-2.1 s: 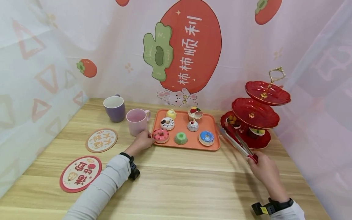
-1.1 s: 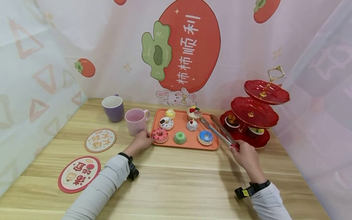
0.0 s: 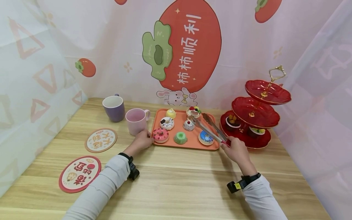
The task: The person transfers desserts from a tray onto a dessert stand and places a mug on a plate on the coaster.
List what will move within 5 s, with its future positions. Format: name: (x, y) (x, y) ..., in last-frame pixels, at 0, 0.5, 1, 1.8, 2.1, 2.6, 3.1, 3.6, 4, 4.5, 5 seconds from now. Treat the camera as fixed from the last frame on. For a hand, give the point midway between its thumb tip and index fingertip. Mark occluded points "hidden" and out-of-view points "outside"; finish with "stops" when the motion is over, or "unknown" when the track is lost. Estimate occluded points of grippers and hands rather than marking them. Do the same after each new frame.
metal tongs with red handles: (212, 131) (209, 128) (207, 127) (207, 127) (207, 128) (210, 129) (219, 134) (229, 139) (237, 144) (248, 148) (259, 152)
fruit-topped cupcake: (194, 112) (194, 112) (194, 112) (195, 113) (194, 112) (197, 113) (204, 117) (215, 120) (221, 123) (232, 126) (242, 131)
right hand: (221, 142) (217, 139) (215, 139) (212, 139) (212, 139) (216, 140) (227, 148) (238, 154) (245, 160) (257, 165) (269, 168)

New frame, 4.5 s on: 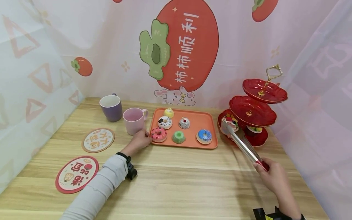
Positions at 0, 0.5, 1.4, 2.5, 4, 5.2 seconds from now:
metal tongs with red handles: (245, 146) (256, 150) (259, 151) (261, 154) (251, 158) (227, 155)
fruit-topped cupcake: (230, 125) (240, 129) (244, 131) stops
right hand: (255, 163) (266, 166) (268, 167) (270, 167) (261, 175) (235, 170)

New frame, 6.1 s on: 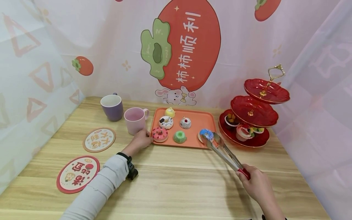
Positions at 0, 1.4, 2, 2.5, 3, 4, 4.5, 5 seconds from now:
metal tongs with red handles: (228, 156) (257, 139) (263, 129) (263, 125) (263, 124) (260, 124) stops
blue frosted donut: (206, 136) (229, 112) (240, 105) (240, 104) (242, 105) stops
right hand: (237, 171) (267, 158) (277, 147) (273, 142) (271, 139) (269, 139) stops

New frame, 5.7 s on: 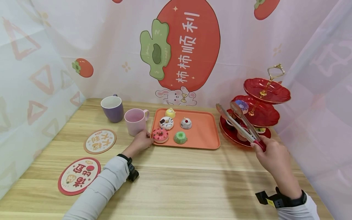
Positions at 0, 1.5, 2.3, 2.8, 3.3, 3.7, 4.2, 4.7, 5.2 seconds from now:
metal tongs with red handles: (245, 127) (205, 140) (188, 146) (183, 145) (182, 142) (182, 142) (183, 142) (186, 141) (201, 142)
pink frosted donut: (160, 136) (160, 136) (160, 136) (160, 136) (161, 134) (161, 133) (161, 132) (166, 128) (178, 127)
right hand: (255, 142) (216, 153) (200, 159) (195, 157) (194, 154) (193, 154) (193, 154) (199, 154) (212, 156)

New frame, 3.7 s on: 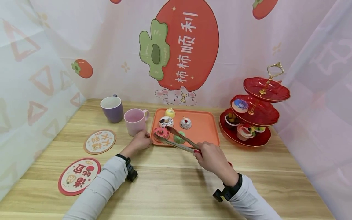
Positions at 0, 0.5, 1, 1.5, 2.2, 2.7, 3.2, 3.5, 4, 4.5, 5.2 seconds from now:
metal tongs with red handles: (182, 142) (182, 141) (186, 140) (201, 141) (229, 141) (245, 137) (261, 133) (272, 134) (280, 132) (283, 134) (285, 134)
pink frosted donut: (161, 133) (161, 132) (166, 128) (178, 127) (203, 121) (220, 115) (235, 110) (246, 109) (255, 110) (256, 113) (254, 116)
right hand: (193, 154) (193, 154) (199, 154) (211, 155) (240, 156) (258, 153) (274, 152) (284, 152) (295, 150) (299, 150) (299, 149)

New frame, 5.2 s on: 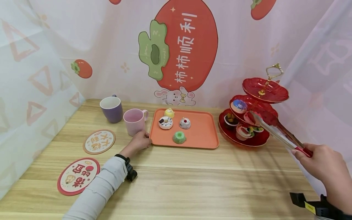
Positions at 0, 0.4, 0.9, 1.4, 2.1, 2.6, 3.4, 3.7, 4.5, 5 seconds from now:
metal tongs with red handles: (283, 134) (282, 134) (280, 136) (270, 135) (245, 134) (227, 136) (195, 134) (187, 135) (180, 133) (179, 132)
right hand: (297, 149) (296, 150) (294, 151) (282, 151) (257, 149) (237, 149) (205, 147) (198, 147) (189, 145) (188, 145)

